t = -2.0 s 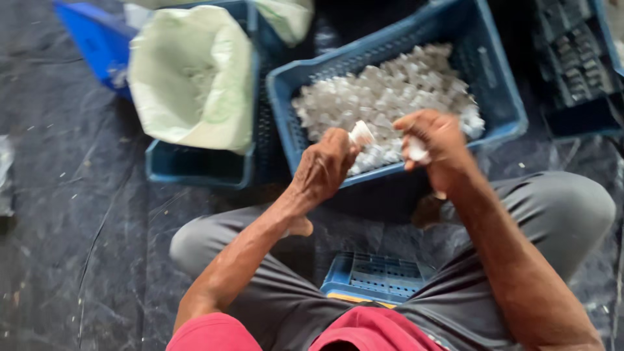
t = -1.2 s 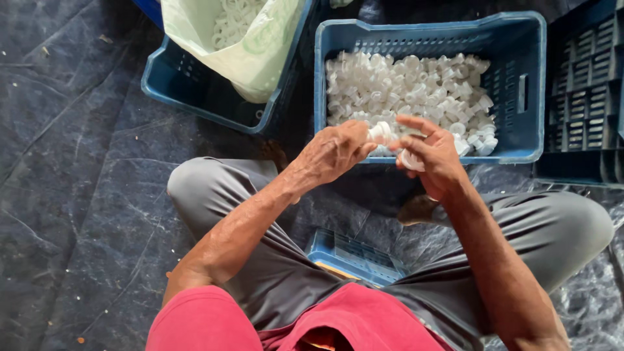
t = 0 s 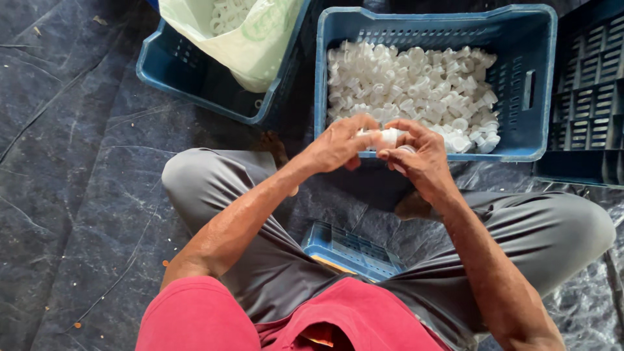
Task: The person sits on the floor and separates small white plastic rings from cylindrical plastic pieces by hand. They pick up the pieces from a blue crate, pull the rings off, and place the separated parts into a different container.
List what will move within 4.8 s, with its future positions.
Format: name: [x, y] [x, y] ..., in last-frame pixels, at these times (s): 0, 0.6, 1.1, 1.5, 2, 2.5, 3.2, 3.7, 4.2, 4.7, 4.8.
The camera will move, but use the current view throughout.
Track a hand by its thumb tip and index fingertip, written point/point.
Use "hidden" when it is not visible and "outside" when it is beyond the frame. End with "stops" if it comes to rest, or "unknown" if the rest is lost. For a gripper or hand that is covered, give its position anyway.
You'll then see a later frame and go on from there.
white cylindrical plastic piece: [388, 138] [393, 136] [368, 78] [326, 80] [303, 63] outside outside hidden hidden hidden hidden
bunch of white plastic rings: [405, 152] [395, 129] [386, 107] [342, 105] [378, 60] hidden hidden hidden hidden hidden hidden
left hand: [375, 137]/[370, 134] [390, 112]/[385, 143] [357, 62]/[341, 68] [312, 65]/[300, 72] [292, 52]/[302, 72] outside/[332, 1] outside outside outside outside outside
right hand: [380, 152]/[383, 126] [405, 139]/[400, 125] [379, 81]/[370, 72] [330, 74]/[322, 74] [383, 36]/[371, 26] outside outside [417, 50]/[414, 34] [383, 80]/[384, 65] outside outside

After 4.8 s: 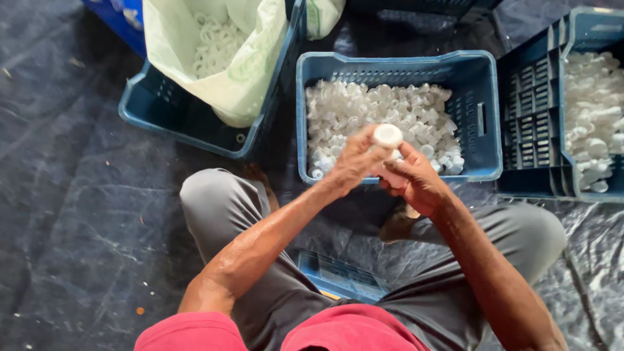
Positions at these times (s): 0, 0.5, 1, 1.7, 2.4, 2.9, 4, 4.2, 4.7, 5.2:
white cylindrical plastic piece: [387, 137] [338, 101] [343, 84] [360, 95] [363, 71] [363, 50] [364, 46] [368, 46] [394, 92] [394, 81]
white cylindrical plastic piece: [394, 156] [366, 139] [354, 112] [369, 129] [373, 107] [368, 92] [368, 90] hidden hidden hidden
left hand: [390, 150]/[392, 136] [349, 103]/[343, 103] [352, 91]/[334, 83] [369, 103]/[353, 97] [374, 80]/[358, 69] [372, 61]/[354, 51] [373, 54]/[355, 46] [377, 51]/[363, 54] [384, 101]/[385, 81] [390, 99]/[386, 79]
right hand: [390, 164]/[382, 149] [366, 149]/[373, 120] [352, 120]/[356, 103] [363, 138]/[367, 122] [385, 117]/[379, 113] [382, 92]/[374, 97] [371, 100]/[370, 90] [414, 81]/[416, 60] [405, 79]/[394, 103] [407, 89]/[408, 69]

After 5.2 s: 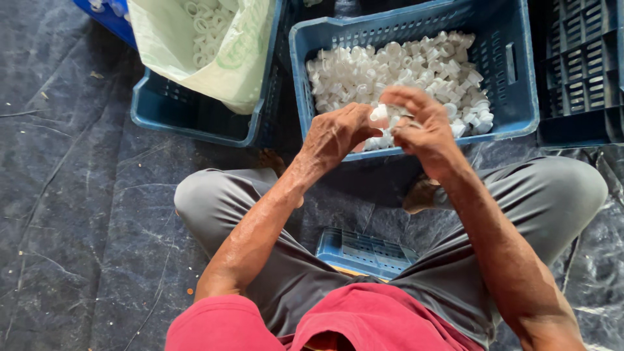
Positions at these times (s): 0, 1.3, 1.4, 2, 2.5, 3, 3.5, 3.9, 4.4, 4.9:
white cylindrical plastic piece: [379, 115] [393, 121] [398, 120] [397, 117] [353, 104] [564, 15] hidden hidden hidden hidden
bunch of white plastic rings: hidden hidden hidden hidden [458, 90] [603, 69] [615, 84] [592, 76] [483, 108] [412, 124]
white cylindrical plastic piece: hidden hidden hidden hidden hidden hidden hidden hidden [378, 84] [403, 95]
left hand: [377, 132]/[370, 114] [392, 136]/[379, 121] [393, 135]/[381, 120] [397, 133]/[380, 118] [360, 105]/[361, 108] outside/[577, 7] [411, 72]/[406, 74] [419, 109]/[422, 90] [381, 81]/[367, 67] [401, 109]/[397, 91]
right hand: [392, 124]/[394, 98] [409, 125]/[405, 112] [404, 119]/[399, 108] [402, 112]/[395, 117] [468, 68]/[456, 68] outside/[607, 49] outside outside/[610, 54] [482, 54]/[464, 66] [414, 79]/[395, 102]

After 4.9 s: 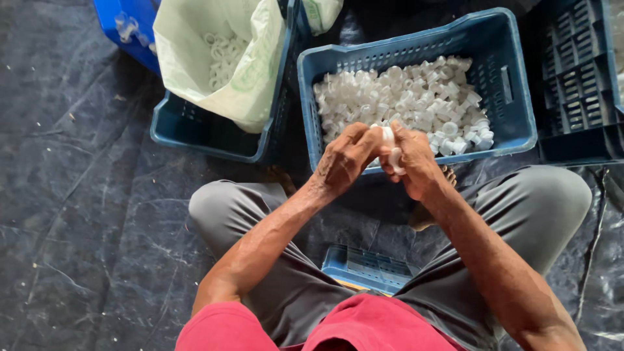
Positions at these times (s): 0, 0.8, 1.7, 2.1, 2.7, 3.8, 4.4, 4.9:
bunch of white plastic rings: [396, 161] hidden hidden [425, 167] hidden [430, 159] [545, 137] [597, 140]
white cylindrical plastic piece: [386, 137] [387, 138] [403, 143] [394, 139] [401, 152] [392, 160] [498, 89] hidden
left hand: [383, 150]/[379, 135] [374, 117]/[373, 128] [392, 150]/[384, 150] [394, 153]/[380, 147] [397, 163]/[381, 155] [394, 177]/[383, 170] [512, 93]/[505, 101] unknown
right hand: [395, 123]/[381, 142] [379, 145]/[388, 133] [401, 146]/[400, 154] [409, 149]/[410, 128] [406, 144]/[404, 146] [408, 167]/[406, 141] [577, 113]/[550, 105] outside/[605, 113]

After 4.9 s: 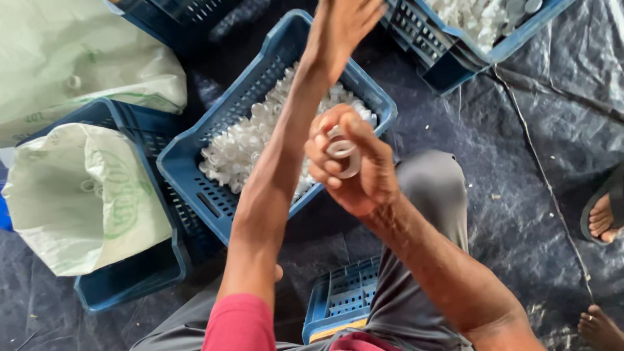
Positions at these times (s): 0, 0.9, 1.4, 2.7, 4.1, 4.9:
bunch of white plastic rings: [342, 156] [382, 138] [292, 230] [272, 228] [259, 222] [268, 220]
white cylindrical plastic piece: hidden hidden [243, 215] [232, 221] [234, 224] [243, 228]
right hand: [355, 119]/[333, 126] [394, 93]/[387, 120] [250, 205]/[253, 206] [234, 206]/[238, 201] [243, 233]/[228, 213] [256, 234]/[235, 218]

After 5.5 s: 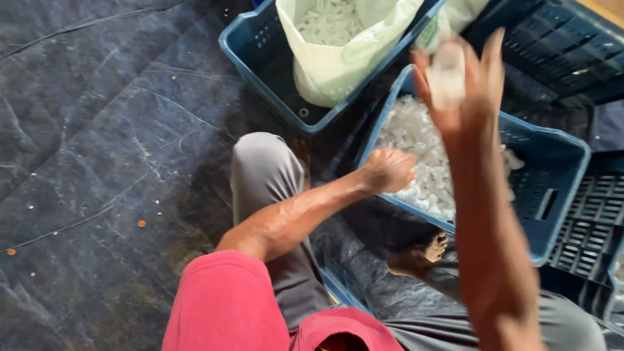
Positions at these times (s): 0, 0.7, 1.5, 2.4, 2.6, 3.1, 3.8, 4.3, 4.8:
white cylindrical plastic piece: [411, 175] [485, 216] hidden hidden hidden hidden hidden hidden hidden
white cylindrical plastic piece: hidden hidden hidden [458, 220] [467, 208] [455, 203] [442, 201] stops
left hand: [412, 174]/[403, 170] [436, 203]/[457, 167] [435, 160]/[432, 140] [466, 205]/[460, 199] [465, 200]/[447, 195] [458, 186]/[438, 190] [450, 181]/[429, 187] stops
right hand: [492, 40]/[448, 46] [512, 217]/[501, 217] [451, 222]/[460, 202] [452, 227]/[476, 196] [468, 213]/[459, 204] [452, 204]/[440, 199] [455, 201]/[444, 191] [443, 206]/[436, 195] [456, 206]/[448, 194]

